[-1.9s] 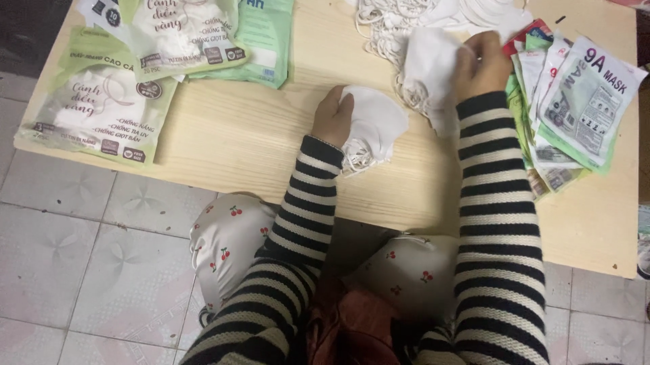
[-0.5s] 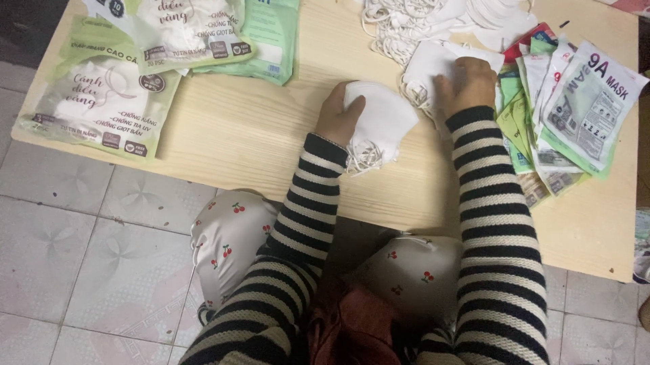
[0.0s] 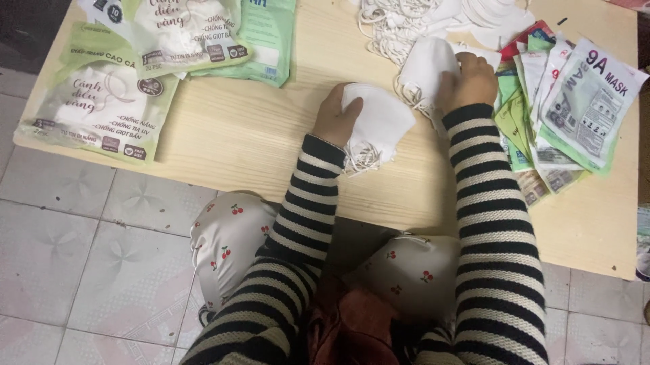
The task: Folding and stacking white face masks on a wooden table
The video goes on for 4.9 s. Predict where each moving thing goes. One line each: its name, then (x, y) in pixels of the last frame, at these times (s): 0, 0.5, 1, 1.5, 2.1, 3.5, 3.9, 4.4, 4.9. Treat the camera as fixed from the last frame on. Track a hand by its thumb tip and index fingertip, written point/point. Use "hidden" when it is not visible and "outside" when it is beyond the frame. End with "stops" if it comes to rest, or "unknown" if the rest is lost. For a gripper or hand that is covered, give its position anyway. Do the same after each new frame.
white face mask: (427, 69) (425, 74) (380, 110) (384, 115) (388, 124) hidden hidden hidden hidden
white face mask: hidden hidden (443, 72) (443, 72) (440, 71) (389, 119) (398, 114) (399, 113) (392, 122)
left hand: (358, 97)/(359, 86) (354, 95)/(358, 85) (359, 93)/(357, 80) (361, 104)/(358, 81) (366, 114)/(378, 106) (356, 79)/(362, 88) (360, 84)/(366, 87) (354, 98)/(361, 80) (356, 88)/(370, 92)
right hand: (446, 72)/(461, 60) (449, 70)/(453, 68) (401, 95)/(407, 99) (435, 84)/(471, 55) (441, 79)/(468, 55) (407, 104)/(415, 99) (422, 97)/(429, 92) (424, 100)/(426, 92) (413, 106)/(415, 101)

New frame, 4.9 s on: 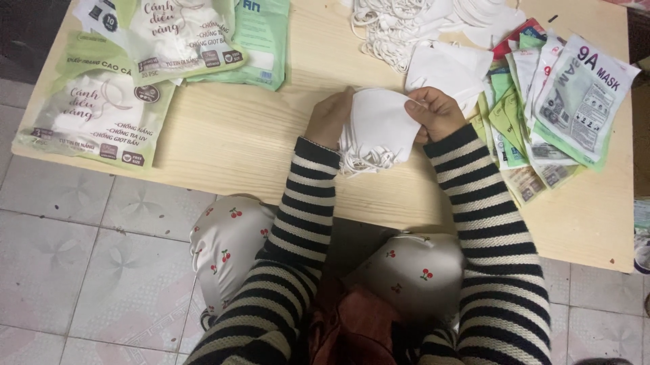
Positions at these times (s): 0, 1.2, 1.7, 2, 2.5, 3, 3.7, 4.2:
white face mask: (384, 122) (370, 129) (396, 122) (378, 134) stops
white face mask: (447, 69) (447, 69) (447, 69) (447, 69) (447, 69) (447, 69) (434, 72) (424, 99)
left hand: (348, 89)/(362, 93) (363, 102)/(369, 106) (360, 97)/(365, 103) (359, 89)/(368, 101) (360, 115)/(368, 93) (361, 115)/(373, 115) (360, 114)/(373, 114) (355, 84)/(375, 106)
right hand: (405, 106)/(407, 101) (363, 133)/(378, 98) (409, 96)/(416, 88) (380, 116)/(386, 110) (431, 83)/(464, 53) (430, 91)/(471, 56) (470, 65)/(469, 60) (443, 89)/(448, 85)

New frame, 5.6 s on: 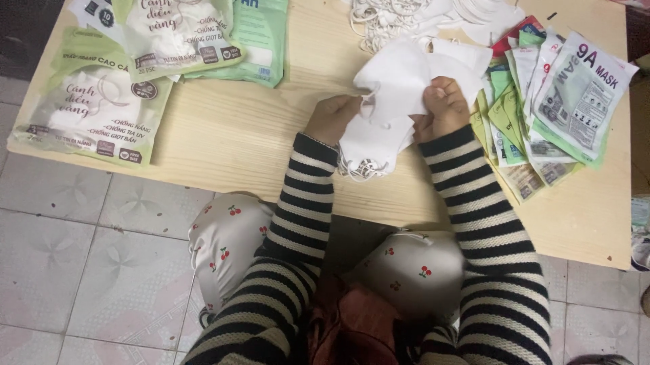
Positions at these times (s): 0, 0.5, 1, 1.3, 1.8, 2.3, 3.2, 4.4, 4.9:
white face mask: (396, 81) (386, 127) (382, 135) (382, 135) (382, 135) (382, 135) (382, 135) hidden hidden
white face mask: (459, 65) (459, 65) (459, 65) (459, 65) (454, 60) (392, 117) (372, 95) (384, 90) hidden
white face mask: hidden hidden hidden hidden hidden (459, 62) (478, 60) (400, 133) (398, 136)
left hand: (363, 99)/(367, 102) (347, 78)/(374, 101) (361, 113)/(372, 112) (363, 113)/(372, 113) (364, 109)/(373, 112) (368, 102)/(363, 117) (334, 79)/(341, 74) (366, 94)/(380, 80) (377, 105)/(390, 96)
right hand: (432, 91)/(436, 86) (414, 104)/(412, 97) (440, 81)/(459, 63) (436, 99)/(480, 56) (474, 62)/(485, 60) (395, 113)/(408, 103) (463, 73)/(470, 62) (403, 128)/(407, 128) (398, 118)/(404, 123)

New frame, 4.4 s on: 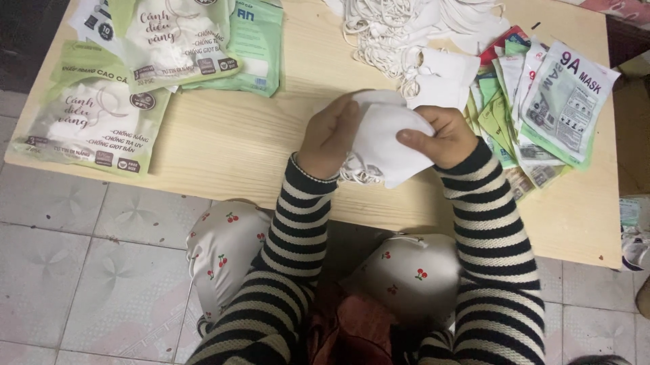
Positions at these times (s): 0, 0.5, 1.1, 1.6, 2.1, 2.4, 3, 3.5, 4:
stack of white face masks: (362, 170) (362, 170) (367, 147) (364, 137) (422, 85) (418, 79) stops
white face mask: hidden hidden (366, 139) (360, 128) (419, 78) (417, 81) (380, 117) (368, 125) (364, 117)
white face mask: (392, 140) (390, 143) (306, 80) (304, 78) (358, 109) (360, 111) (343, 108) hidden hidden
left hand: (358, 103)/(372, 90) (370, 113)/(381, 105) (261, 89)/(273, 70) (256, 85)/(266, 70) (325, 89)/(334, 86) (329, 91)/(337, 90) (334, 91)/(342, 85) (346, 98)/(354, 93) (335, 93)/(346, 101)
right hand: (395, 135)/(399, 135) (391, 126)/(396, 130) (359, 155)/(376, 104) (352, 141)/(361, 91) (414, 91)/(450, 49) (418, 92)/(440, 59) (380, 106)/(388, 107) (371, 103)/(377, 107) (415, 96)/(447, 65)

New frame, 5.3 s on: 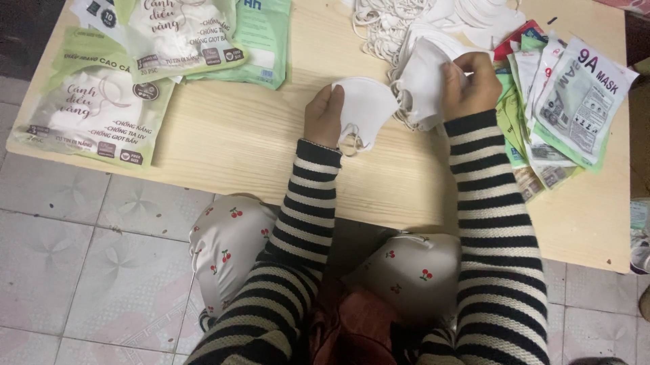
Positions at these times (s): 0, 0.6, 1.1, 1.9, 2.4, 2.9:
white face mask: hidden (439, 66) (439, 66) (439, 66) (435, 74) (432, 77)
white face mask: (425, 77) (377, 117) (376, 114) stops
left hand: (337, 86)/(345, 102) (343, 87)/(354, 85) (346, 87)/(355, 98) (345, 88)/(342, 109) (345, 87)/(345, 108) (343, 87)/(348, 106)
right hand: (449, 64)/(457, 69) (390, 96)/(399, 90) (418, 75)/(427, 73) (423, 97)/(455, 65) (427, 96)/(451, 71) (438, 81)/(452, 79)

